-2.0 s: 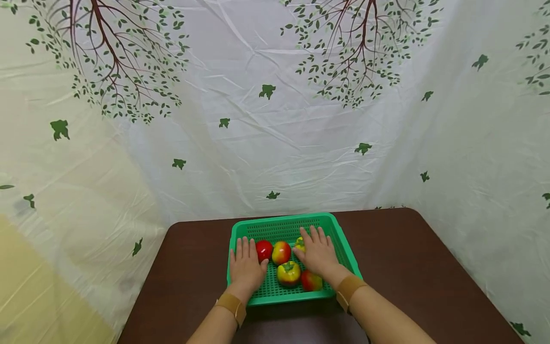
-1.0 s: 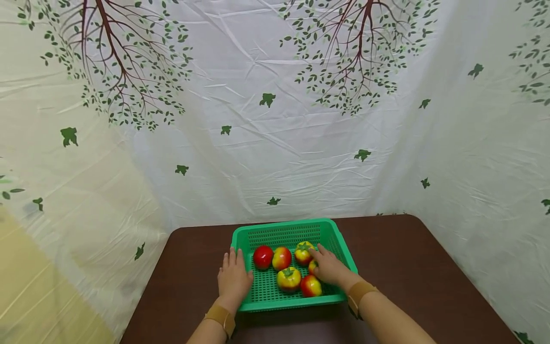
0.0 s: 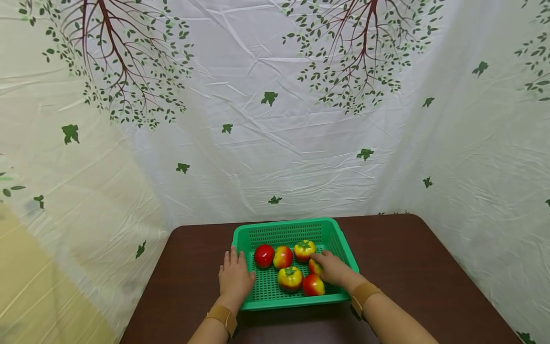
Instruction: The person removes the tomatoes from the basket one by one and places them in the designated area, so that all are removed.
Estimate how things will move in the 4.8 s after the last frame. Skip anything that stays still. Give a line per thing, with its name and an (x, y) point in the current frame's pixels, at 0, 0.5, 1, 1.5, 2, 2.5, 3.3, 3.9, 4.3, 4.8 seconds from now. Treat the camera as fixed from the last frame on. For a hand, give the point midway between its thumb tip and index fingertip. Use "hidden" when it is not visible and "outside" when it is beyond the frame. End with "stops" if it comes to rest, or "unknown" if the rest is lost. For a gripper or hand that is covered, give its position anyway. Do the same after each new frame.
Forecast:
yellow-red tomato with green stem: (316, 266) (318, 251) (345, 228) (357, 237) (358, 250) (357, 255) stops
right hand: (323, 263) (323, 247) (350, 226) (363, 234) (363, 246) (362, 249) (364, 241) (334, 218) (312, 234) (312, 251)

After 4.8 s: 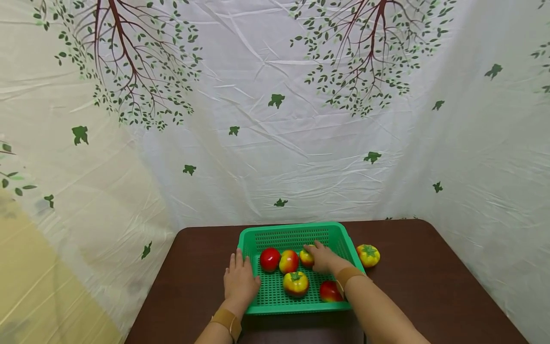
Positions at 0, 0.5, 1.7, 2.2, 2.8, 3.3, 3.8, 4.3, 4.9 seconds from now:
yellow-red tomato with green stem: (308, 256) (308, 256) (308, 237) (324, 219) (367, 221) (389, 235) (389, 242) (388, 248) (386, 255)
right hand: (318, 254) (315, 254) (314, 236) (330, 217) (371, 218) (392, 232) (393, 240) (393, 245) (391, 251)

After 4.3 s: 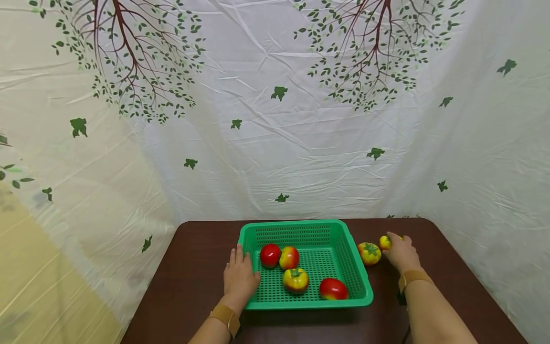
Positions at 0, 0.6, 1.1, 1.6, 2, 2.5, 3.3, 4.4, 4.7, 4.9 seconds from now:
right hand: (393, 241) (391, 246) (394, 247) (395, 248) (395, 245) (391, 230) (336, 211) (298, 240) (295, 246) (295, 248)

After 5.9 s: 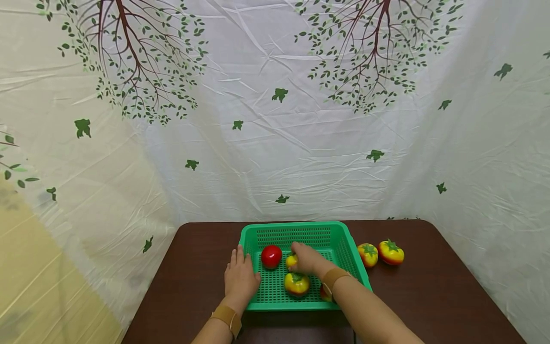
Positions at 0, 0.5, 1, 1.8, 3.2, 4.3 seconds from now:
yellow-red tomato with green stem: (294, 262) (296, 264) (297, 254) (322, 231) (370, 249) (372, 267)
right hand: (298, 258) (300, 263) (302, 252) (326, 227) (372, 243) (373, 261)

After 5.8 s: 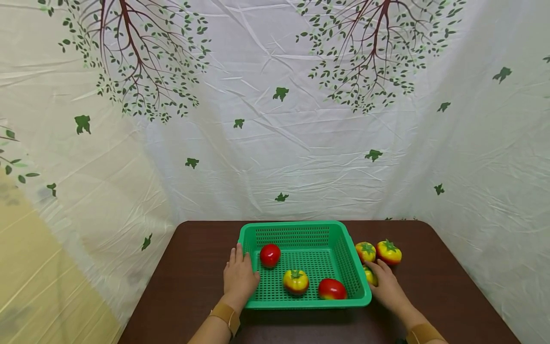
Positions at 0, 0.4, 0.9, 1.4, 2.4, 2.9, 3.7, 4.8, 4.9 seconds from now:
right hand: (371, 270) (371, 269) (372, 267) (373, 265) (351, 227) (322, 228) (306, 258) (307, 276) (306, 276)

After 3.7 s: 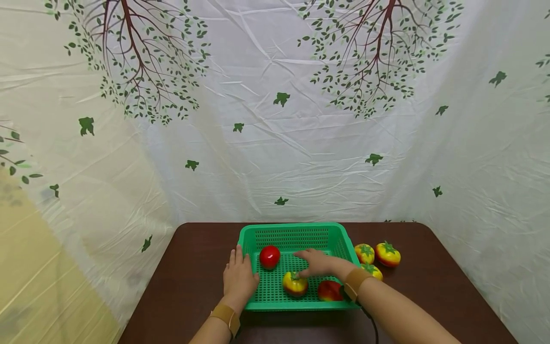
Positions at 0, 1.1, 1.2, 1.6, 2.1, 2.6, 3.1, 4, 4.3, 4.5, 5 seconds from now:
yellow-red tomato with green stem: (296, 284) (295, 286) (294, 286) (294, 287) (295, 284) (305, 263) (331, 246) (375, 239) (388, 244) (393, 248) (400, 258)
right hand: (304, 264) (304, 283) (303, 283) (301, 285) (303, 281) (311, 261) (335, 244) (380, 237) (394, 241) (399, 244) (405, 254)

